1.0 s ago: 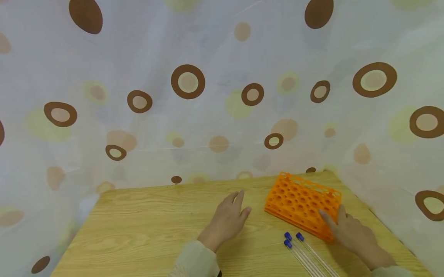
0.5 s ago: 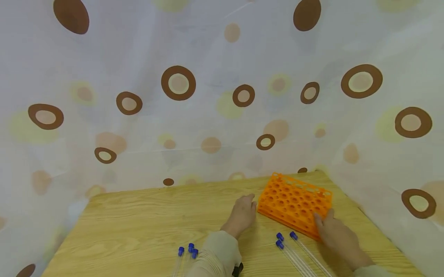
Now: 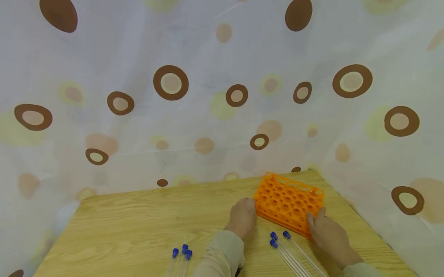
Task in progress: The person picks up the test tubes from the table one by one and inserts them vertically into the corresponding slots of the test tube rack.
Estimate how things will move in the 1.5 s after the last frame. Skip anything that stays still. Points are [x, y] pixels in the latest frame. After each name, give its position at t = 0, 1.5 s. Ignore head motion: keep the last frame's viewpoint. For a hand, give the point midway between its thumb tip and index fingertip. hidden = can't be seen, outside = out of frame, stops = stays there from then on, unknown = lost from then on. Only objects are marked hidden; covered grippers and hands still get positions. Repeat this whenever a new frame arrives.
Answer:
orange test tube rack: [289, 203] [253, 202]
left hand: [255, 206] [223, 209]

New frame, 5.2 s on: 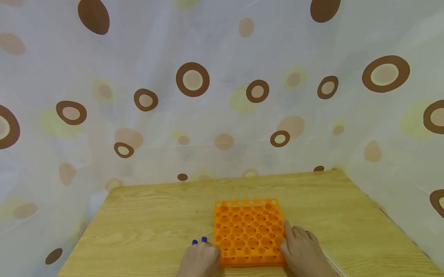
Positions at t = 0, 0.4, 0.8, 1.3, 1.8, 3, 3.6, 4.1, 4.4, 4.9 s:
clear test tube with blue cap: [327, 257] [327, 257] [327, 257] [327, 257] [327, 257] hidden hidden hidden [321, 250] [322, 252]

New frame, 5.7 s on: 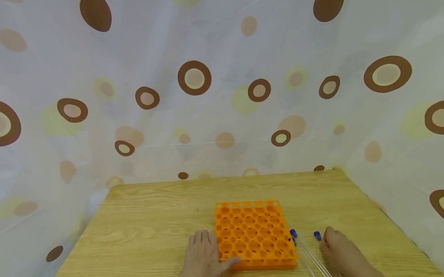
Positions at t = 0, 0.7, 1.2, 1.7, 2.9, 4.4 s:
clear test tube with blue cap: [331, 257] [333, 248] [322, 238] [307, 226] [297, 240] [298, 239]
right hand: [323, 240] [323, 230] [315, 215] [310, 209] [300, 225] [310, 222]

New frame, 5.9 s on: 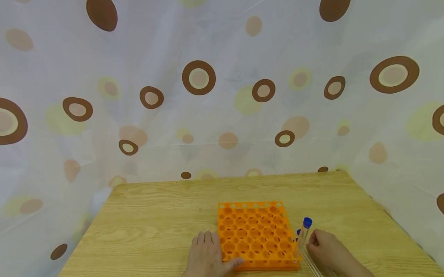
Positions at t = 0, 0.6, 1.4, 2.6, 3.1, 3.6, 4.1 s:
clear test tube with blue cap: [314, 254] [316, 252] [318, 238] [306, 216] [299, 220] [297, 224] [296, 226]
right hand: [309, 241] [311, 238] [312, 216] [310, 206] [303, 212] [302, 216] [300, 218]

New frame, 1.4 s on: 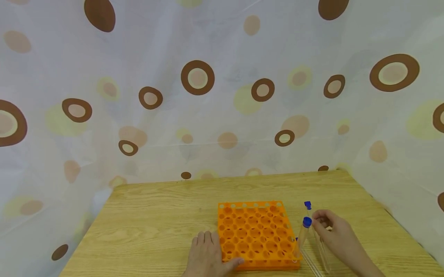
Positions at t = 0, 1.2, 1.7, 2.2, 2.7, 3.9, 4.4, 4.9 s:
clear test tube with blue cap: [318, 237] [306, 215] [299, 219] [297, 224] stops
right hand: [312, 216] [310, 205] [303, 212] [302, 216] [300, 217] [307, 225] [306, 239] [306, 245]

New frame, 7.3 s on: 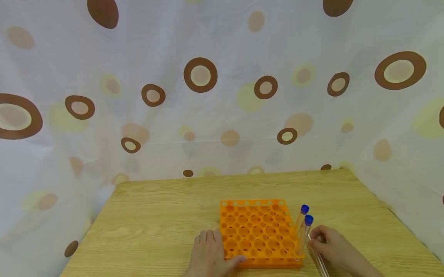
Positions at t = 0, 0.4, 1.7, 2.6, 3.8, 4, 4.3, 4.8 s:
clear test tube with blue cap: [316, 251] [316, 244] [300, 205] [294, 212] stops
right hand: [310, 235] [310, 223] [305, 192] [298, 202] [310, 226] [308, 237] [305, 247] [294, 245]

